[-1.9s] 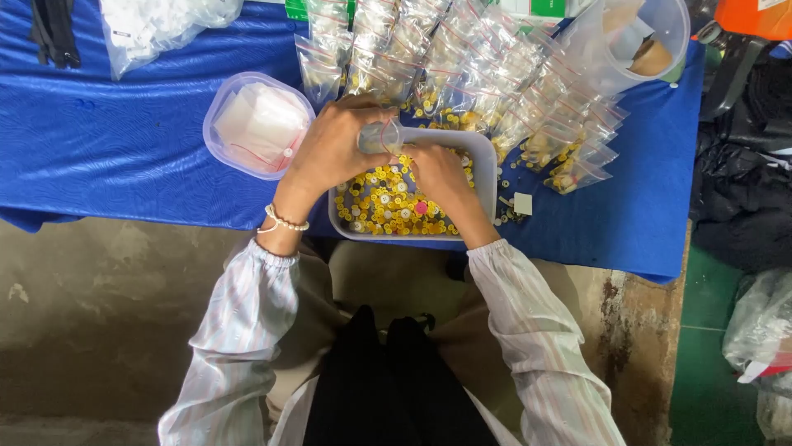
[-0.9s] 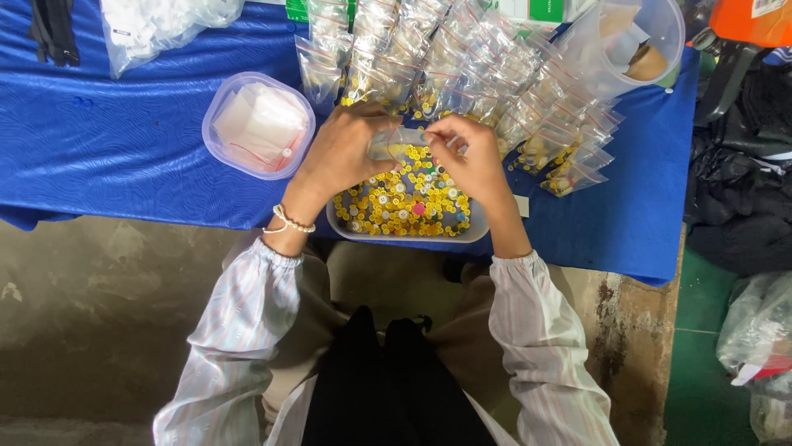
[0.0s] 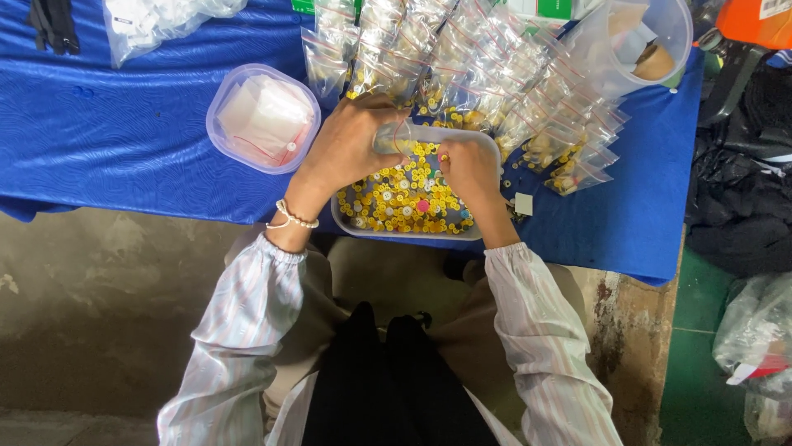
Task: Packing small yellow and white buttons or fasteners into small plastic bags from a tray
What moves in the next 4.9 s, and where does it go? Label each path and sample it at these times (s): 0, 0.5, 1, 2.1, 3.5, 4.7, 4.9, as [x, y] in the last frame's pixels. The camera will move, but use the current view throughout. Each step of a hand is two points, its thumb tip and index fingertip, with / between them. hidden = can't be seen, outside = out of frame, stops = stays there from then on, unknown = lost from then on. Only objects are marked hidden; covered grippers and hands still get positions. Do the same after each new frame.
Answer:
small clear zip bag: [392, 139] [393, 139] [392, 139] [410, 148] [423, 146] [422, 127] [420, 126]
left hand: [398, 155]/[410, 122] [398, 159]/[408, 123] [399, 158]/[409, 122] [410, 169]/[416, 137] [432, 162]/[432, 130] [425, 144]/[430, 102] [422, 146]/[430, 102]
right hand: [443, 162]/[442, 161] [440, 162]/[438, 160] [441, 165]/[440, 157] [436, 152]/[431, 140] [433, 143]/[435, 134] [437, 178]/[437, 174] [432, 181]/[435, 175]

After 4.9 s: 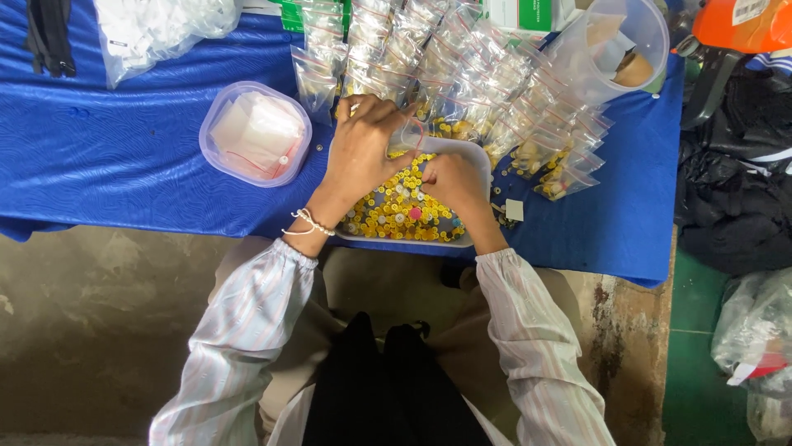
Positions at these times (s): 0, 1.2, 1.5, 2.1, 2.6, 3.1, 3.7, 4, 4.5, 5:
small clear zip bag: [406, 135] [411, 143] [409, 145] [408, 145] [409, 144] [408, 147] [384, 103] [381, 104] [387, 110] [407, 141]
left hand: [408, 154]/[414, 112] [411, 158]/[419, 119] [411, 161]/[420, 124] [409, 162]/[418, 129] [405, 159]/[416, 123] [412, 161]/[421, 128] [397, 104]/[384, 61] [398, 105]/[382, 61] [410, 126]/[397, 79] [418, 155]/[427, 117]
right hand: [422, 189]/[425, 183] [412, 195]/[422, 191] [426, 174]/[425, 171] [439, 174]/[439, 155] [407, 164]/[420, 179] [448, 141]/[438, 133] [347, 191]/[351, 192] [342, 191]/[354, 197] [413, 168]/[406, 166] [450, 147]/[443, 136]

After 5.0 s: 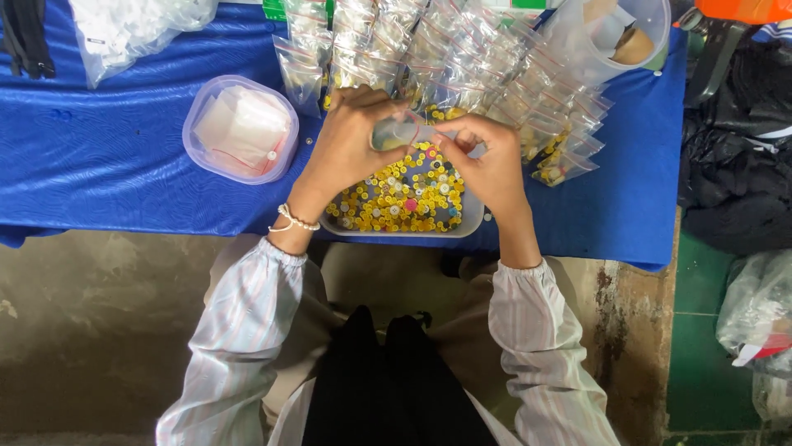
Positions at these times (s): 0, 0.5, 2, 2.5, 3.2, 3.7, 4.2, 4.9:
small clear zip bag: [395, 133] [378, 109] [394, 129] [392, 128] [405, 144] [403, 140] stops
left hand: [407, 147]/[414, 107] [396, 123]/[388, 75] [403, 139]/[406, 106] [399, 144]/[408, 105] [407, 159]/[418, 125] [406, 157]/[415, 122] [404, 154]/[413, 119] [410, 155]/[412, 113]
right hand: [439, 137]/[432, 126] [367, 198]/[360, 197] [425, 133]/[426, 126] [437, 170]/[435, 164] [441, 148]/[443, 141] [444, 168]/[439, 169] [447, 166]/[443, 166] [447, 158]/[448, 165]

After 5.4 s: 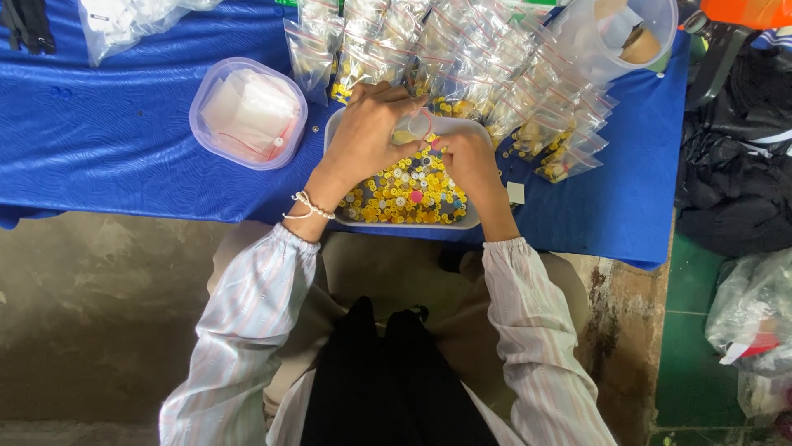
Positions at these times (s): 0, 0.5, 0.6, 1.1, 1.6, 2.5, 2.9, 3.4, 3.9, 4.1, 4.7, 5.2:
left hand: [420, 146]/[425, 101] [414, 145]/[425, 109] [415, 145]/[424, 109] [422, 152]/[427, 123] [418, 146]/[426, 115] [422, 147]/[427, 103] [427, 145]/[426, 103] [421, 147]/[427, 104] [418, 150]/[427, 114] stops
right hand: [447, 148]/[433, 144] [446, 163]/[444, 160] [451, 150]/[446, 143] [450, 128]/[453, 112] [459, 164]/[443, 147] [461, 164]/[448, 145] [472, 142]/[455, 145] [453, 148]/[456, 166] [446, 161]/[445, 162] [445, 165]/[443, 161] [449, 119]/[458, 109] [456, 149]/[456, 159]

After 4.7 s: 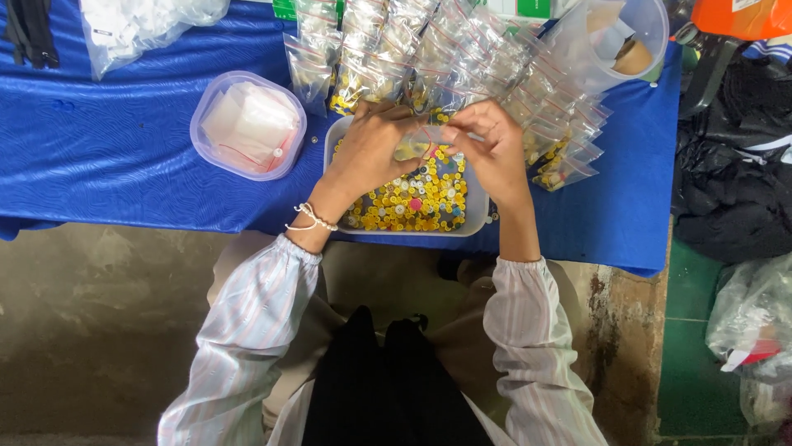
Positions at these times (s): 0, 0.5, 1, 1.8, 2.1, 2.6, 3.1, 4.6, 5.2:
right hand: [448, 129]/[457, 119] [455, 158]/[454, 167] [450, 157]/[450, 158] [443, 182]/[437, 184] [457, 178]/[454, 187] [450, 179]/[444, 179] [444, 173]/[441, 179] [443, 183]/[441, 179] [447, 176]/[447, 172]

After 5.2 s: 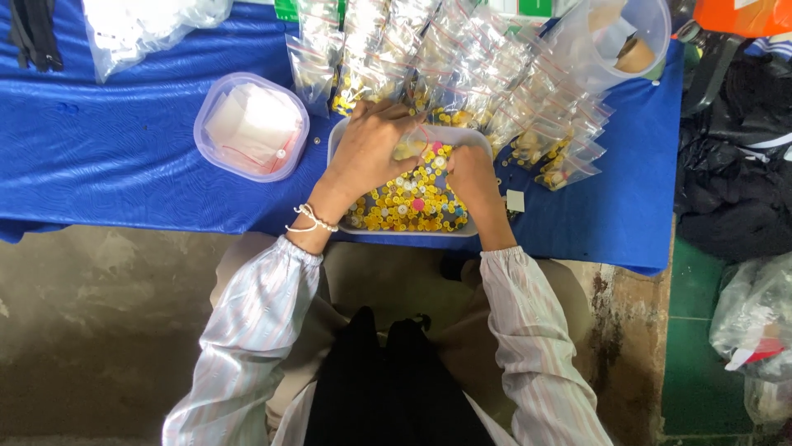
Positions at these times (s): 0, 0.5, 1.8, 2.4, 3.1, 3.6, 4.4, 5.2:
right hand: [448, 175]/[449, 170] [450, 174]/[448, 167] [438, 176]/[435, 169] [463, 182]/[459, 179] [459, 184]/[452, 177] [463, 161]/[452, 157] [457, 185]/[447, 192] [446, 189]/[442, 186]

